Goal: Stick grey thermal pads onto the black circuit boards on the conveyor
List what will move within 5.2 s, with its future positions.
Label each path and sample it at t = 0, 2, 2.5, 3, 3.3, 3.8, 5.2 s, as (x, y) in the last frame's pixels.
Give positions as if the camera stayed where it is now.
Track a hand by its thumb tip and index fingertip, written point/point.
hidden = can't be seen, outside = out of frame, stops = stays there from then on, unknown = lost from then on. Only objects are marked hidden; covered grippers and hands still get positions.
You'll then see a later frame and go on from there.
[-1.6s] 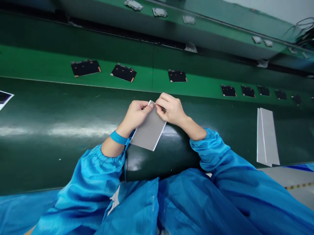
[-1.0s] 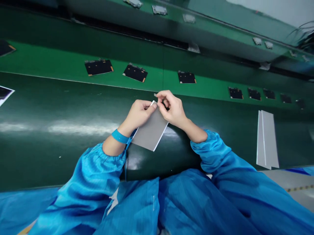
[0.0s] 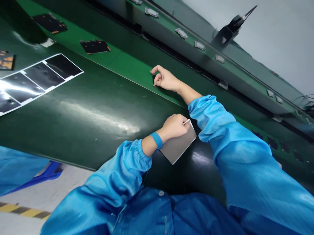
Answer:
grey thermal pad sheet: (178, 142) (179, 144) (180, 143) (180, 143) (179, 143) (178, 140) (183, 129)
left hand: (188, 124)/(182, 130) (190, 128)/(189, 127) (189, 126)/(189, 127) (189, 125)/(186, 130) (189, 125)/(186, 131) (188, 122)/(182, 128) (195, 116)/(184, 117)
right hand: (152, 85)/(154, 75) (119, 67)/(121, 67) (130, 74)/(129, 73) (139, 77)/(138, 78) (142, 80)/(141, 82) (161, 84)/(168, 84) (194, 117)/(196, 112)

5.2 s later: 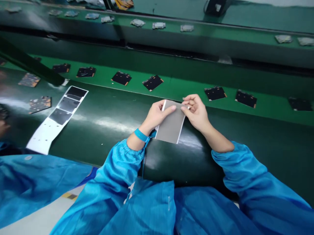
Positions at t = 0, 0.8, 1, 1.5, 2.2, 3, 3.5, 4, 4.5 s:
grey thermal pad sheet: (171, 122) (167, 121) (166, 121) (166, 122) (168, 126) (170, 137) stops
small grey thermal pad: (184, 99) (181, 97) (180, 97) (180, 98) (182, 74) hidden hidden hidden hidden
left hand: (177, 106)/(172, 109) (172, 107)/(167, 109) (173, 107)/(167, 110) (173, 109)/(166, 111) (177, 113)/(172, 114) (184, 129)/(178, 129) stops
right hand: (178, 107)/(184, 101) (181, 106)/(182, 100) (180, 107)/(180, 100) (181, 108)/(180, 101) (174, 87)/(179, 78) (148, 85)/(148, 78) (156, 86)/(153, 80) (161, 88)/(160, 81) (166, 89)/(166, 82)

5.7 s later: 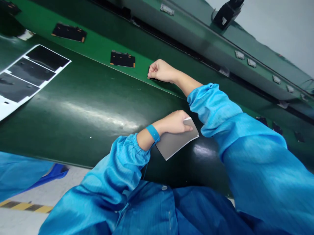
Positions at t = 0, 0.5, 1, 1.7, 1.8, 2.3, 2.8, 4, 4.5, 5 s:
grey thermal pad sheet: (176, 138) (176, 138) (176, 137) (176, 127) (177, 124) (177, 122) (177, 123) (176, 126) (176, 126) (175, 129)
left hand: (192, 130)/(187, 130) (191, 130)/(186, 130) (192, 129)/(186, 130) (190, 114)/(182, 116) (189, 111)/(182, 113) (188, 109)/(180, 110) (189, 110)/(181, 111) (186, 114)/(180, 116) stops
right hand: (146, 78)/(152, 77) (153, 82)/(158, 81) (160, 86)/(164, 84) (176, 87)/(183, 91) (185, 95)/(187, 101) (192, 109)/(194, 112) (190, 110)/(191, 106) (169, 89)/(168, 81) (175, 91)/(176, 80) (135, 71)/(141, 69)

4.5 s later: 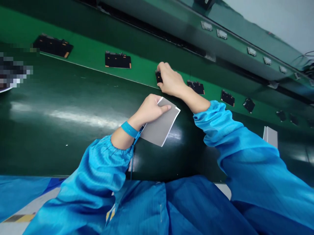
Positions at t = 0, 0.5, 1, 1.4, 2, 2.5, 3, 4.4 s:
right hand: (159, 85)/(158, 72) (109, 67)/(115, 64) (123, 75)/(126, 72) (132, 78)/(133, 74) (172, 99)/(173, 101) (176, 105)/(177, 108) (175, 105)/(170, 104) (134, 75)/(131, 63)

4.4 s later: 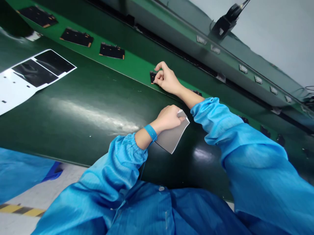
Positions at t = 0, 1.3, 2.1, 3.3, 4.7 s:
right hand: (155, 83)/(155, 74) (163, 86)/(169, 76) (130, 71)/(135, 71) (149, 79)/(152, 74) (186, 114)/(183, 111)

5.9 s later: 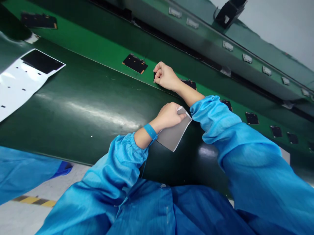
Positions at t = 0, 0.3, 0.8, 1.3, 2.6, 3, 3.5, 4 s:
left hand: (185, 116)/(178, 118) (184, 115)/(178, 118) (184, 116)/(179, 118) (185, 115)/(180, 118) (184, 115)/(178, 118) (188, 111)/(181, 113) (187, 109)/(180, 113) (189, 111)/(181, 115)
right hand: (156, 82)/(154, 73) (160, 84)/(157, 76) (159, 78)/(163, 68) (142, 73)/(146, 71) (159, 81)/(166, 75) (187, 107)/(187, 110) (187, 109)/(188, 113) (187, 109)/(184, 107)

